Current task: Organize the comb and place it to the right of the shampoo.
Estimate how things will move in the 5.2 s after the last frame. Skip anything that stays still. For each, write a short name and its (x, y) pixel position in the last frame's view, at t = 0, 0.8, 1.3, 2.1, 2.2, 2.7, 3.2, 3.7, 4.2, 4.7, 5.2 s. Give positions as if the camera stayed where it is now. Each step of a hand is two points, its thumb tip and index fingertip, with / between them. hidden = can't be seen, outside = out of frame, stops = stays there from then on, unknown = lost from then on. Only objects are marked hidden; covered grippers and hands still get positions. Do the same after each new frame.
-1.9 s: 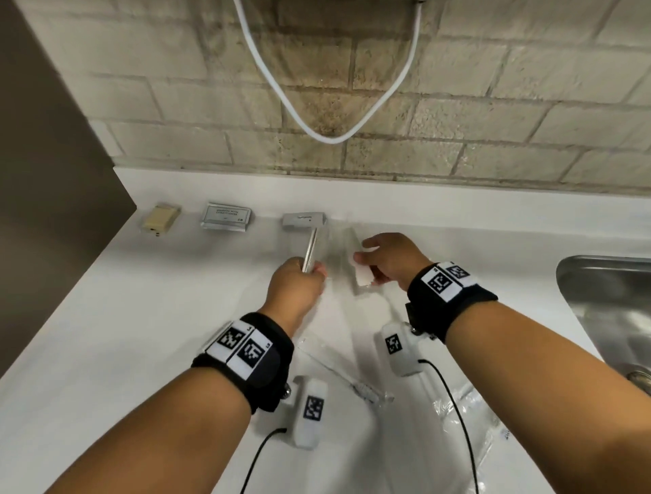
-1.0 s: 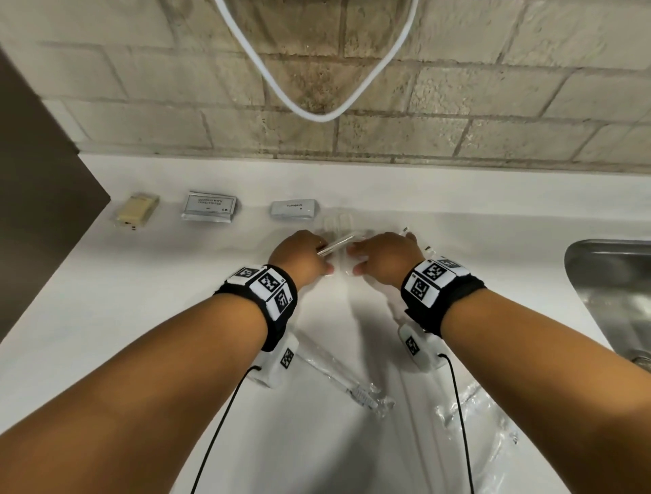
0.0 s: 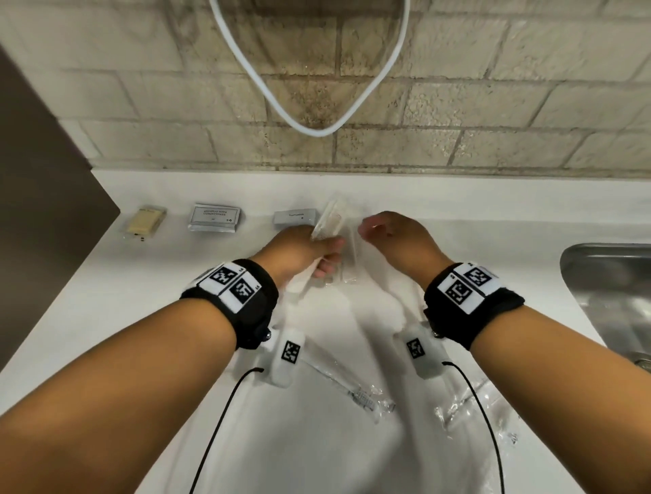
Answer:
white comb in clear wrapper: hidden (381, 252) (374, 250) (364, 250) (364, 250) (371, 249) (380, 249) (393, 248) stops
white comb in clear wrapper: hidden hidden hidden hidden hidden hidden (427, 237) (402, 266) (395, 258) (405, 250) (405, 250)
white comb in clear wrapper: (319, 240) (328, 234) (347, 251) (353, 259) (353, 259) (355, 233) (331, 234) (363, 239) (373, 252) (369, 228) (419, 254)
left hand: (345, 239)/(341, 245) (337, 257)/(337, 266) (335, 271)/(330, 267) (344, 273)/(346, 271) (343, 274)/(346, 270) (374, 254)/(372, 248) (354, 244)/(353, 246) (356, 250)/(353, 251) (364, 269)/(360, 255) (379, 231)/(378, 246) (419, 273)/(427, 275)
right hand: (358, 227)/(360, 229) (379, 266)/(382, 259) (373, 268)/(382, 258) (370, 268)/(380, 265) (370, 269)/(379, 265) (371, 219)/(375, 234) (417, 223)/(426, 215) (402, 277)/(394, 274) (390, 272)/(384, 254) (410, 283)/(405, 266) (443, 218)/(462, 216)

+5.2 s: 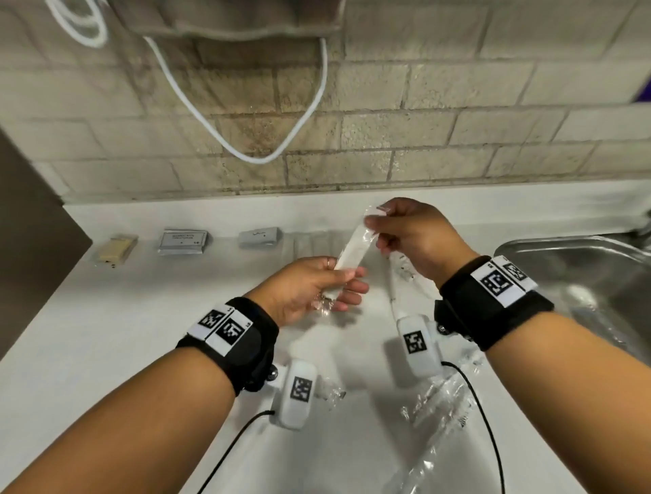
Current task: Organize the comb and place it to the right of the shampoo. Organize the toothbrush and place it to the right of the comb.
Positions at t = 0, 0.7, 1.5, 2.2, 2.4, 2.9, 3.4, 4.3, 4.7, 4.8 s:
white comb in clear wrapper: (351, 255) (340, 235) (361, 264) (355, 261) (355, 261) (356, 260) (352, 257) (360, 261) stops
white toothbrush in clear wrapper: hidden hidden hidden hidden hidden hidden hidden (454, 330) (450, 306) (449, 300)
white toothbrush in clear wrapper: (435, 443) (435, 443) (435, 443) (435, 443) (435, 443) (435, 443) (435, 443) (428, 482) (488, 363) (472, 361)
white toothbrush in clear wrapper: (323, 389) (323, 389) (323, 389) (323, 389) (323, 389) (323, 389) (323, 389) (309, 388) (416, 327) (416, 351)
left hand: (352, 271)/(362, 273) (355, 263)/(356, 272) (326, 272)/(326, 287) (326, 286)/(347, 270) (324, 287)/(349, 269) (305, 280)/(325, 253) (270, 288)/(294, 265) (293, 393)/(298, 400) (482, 381)/(454, 383) (498, 399)/(472, 388)
right hand: (366, 223)/(379, 220) (361, 273)/(364, 279) (363, 267)/(367, 257) (364, 266)/(355, 255) (365, 264)/(356, 257) (366, 258)/(357, 247) (369, 266)/(342, 262) (446, 473)/(444, 469) (486, 363)/(508, 368) (477, 370)/(480, 379)

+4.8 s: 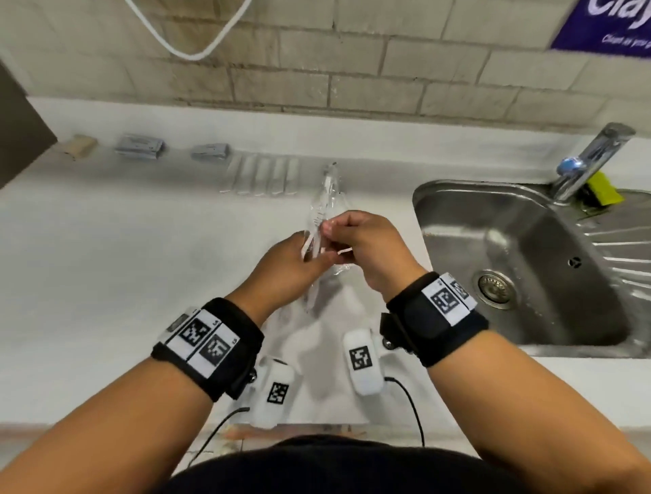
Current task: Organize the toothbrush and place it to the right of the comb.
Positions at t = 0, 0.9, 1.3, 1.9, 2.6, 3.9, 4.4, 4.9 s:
white toothbrush in clear wrapper: (326, 190) (326, 190) (327, 184) (276, 176) (287, 201) (279, 162) (309, 172) (312, 174)
white toothbrush in clear wrapper: (334, 191) (339, 155) hidden hidden hidden hidden hidden hidden
white toothbrush in clear wrapper: (310, 236) (276, 188) (242, 195) (199, 174) (234, 211) (223, 186) (239, 192) (239, 197)
left hand: (337, 248)/(329, 247) (289, 196)/(285, 189) (256, 184)/(256, 190) (213, 165)/(217, 169) (238, 233)/(238, 224) (237, 183)/(242, 180) (248, 186)/(251, 193) (247, 187)/(251, 191)
right hand: (324, 225)/(326, 232) (354, 203)/(357, 180) (300, 200)/(305, 195) (269, 193)/(267, 182) (302, 142)/(299, 150) (258, 168)/(255, 173) (305, 188)/(301, 196) (310, 191)/(315, 193)

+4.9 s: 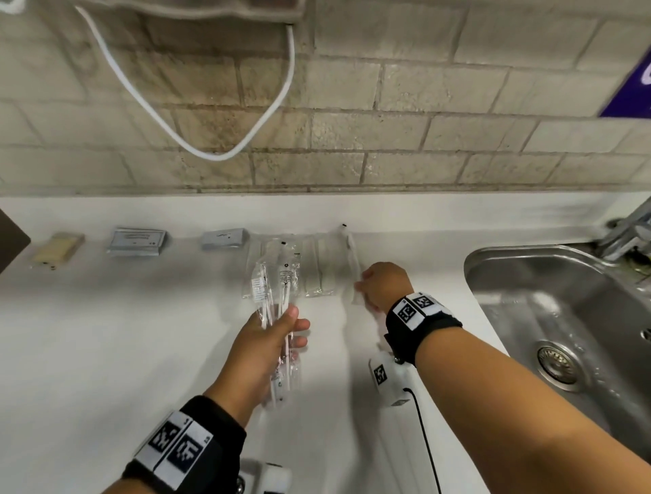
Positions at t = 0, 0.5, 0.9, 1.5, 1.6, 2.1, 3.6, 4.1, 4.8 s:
white toothbrush in clear wrapper: hidden hidden (347, 298) (367, 314) (364, 319) (372, 316) (368, 267) hidden hidden
white toothbrush in clear wrapper: hidden hidden hidden hidden hidden hidden hidden (386, 257) (382, 289)
white toothbrush in clear wrapper: (277, 311) (292, 312) (282, 335) (310, 356) (304, 356) (304, 353) (349, 262) (346, 295) (319, 337)
left hand: (294, 305)/(295, 306) (313, 315)/(314, 311) (318, 327)/(312, 333) (356, 374)/(330, 372) (347, 379)/(322, 375) (335, 378)/(320, 377) (363, 279)/(352, 276) (372, 274)/(387, 293) (354, 350)/(348, 339)
right hand: (354, 285)/(360, 288) (328, 279)/(328, 290) (352, 284)/(358, 284) (355, 264)/(366, 272) (370, 248)/(371, 271) (401, 240)/(410, 264) (378, 282)/(377, 276) (393, 221)/(383, 230) (425, 207)/(395, 223)

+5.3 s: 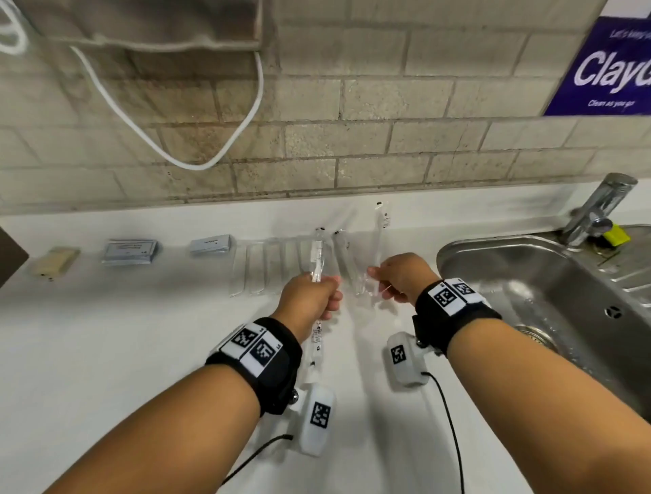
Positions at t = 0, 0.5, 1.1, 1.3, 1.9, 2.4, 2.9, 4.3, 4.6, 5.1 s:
white toothbrush in clear wrapper: (377, 255) (365, 263) (359, 262) (356, 261) (349, 259) stops
white toothbrush in clear wrapper: hidden hidden hidden hidden (317, 299) (322, 296) (343, 289) (383, 266) stops
white toothbrush in clear wrapper: (316, 285) (323, 273) (315, 281) (319, 294) (256, 280) (250, 256) (275, 249) (337, 263) (353, 255) (369, 262)
left hand: (338, 278)/(337, 281) (334, 268)/(334, 270) (337, 260)/(350, 268) (344, 276)/(360, 283) (286, 254)/(292, 258) (279, 234)/(289, 244) (303, 226)/(318, 244) (335, 236)/(350, 242) (345, 210)/(350, 216) (339, 197)/(350, 210)
right hand: (367, 268)/(379, 286) (377, 274)/(374, 261) (348, 235)/(341, 242) (328, 254)/(334, 252) (363, 349)/(334, 344) (340, 336)/(338, 331) (366, 329)/(365, 336) (380, 249)/(380, 261) (362, 290)/(362, 292) (388, 297)/(393, 297)

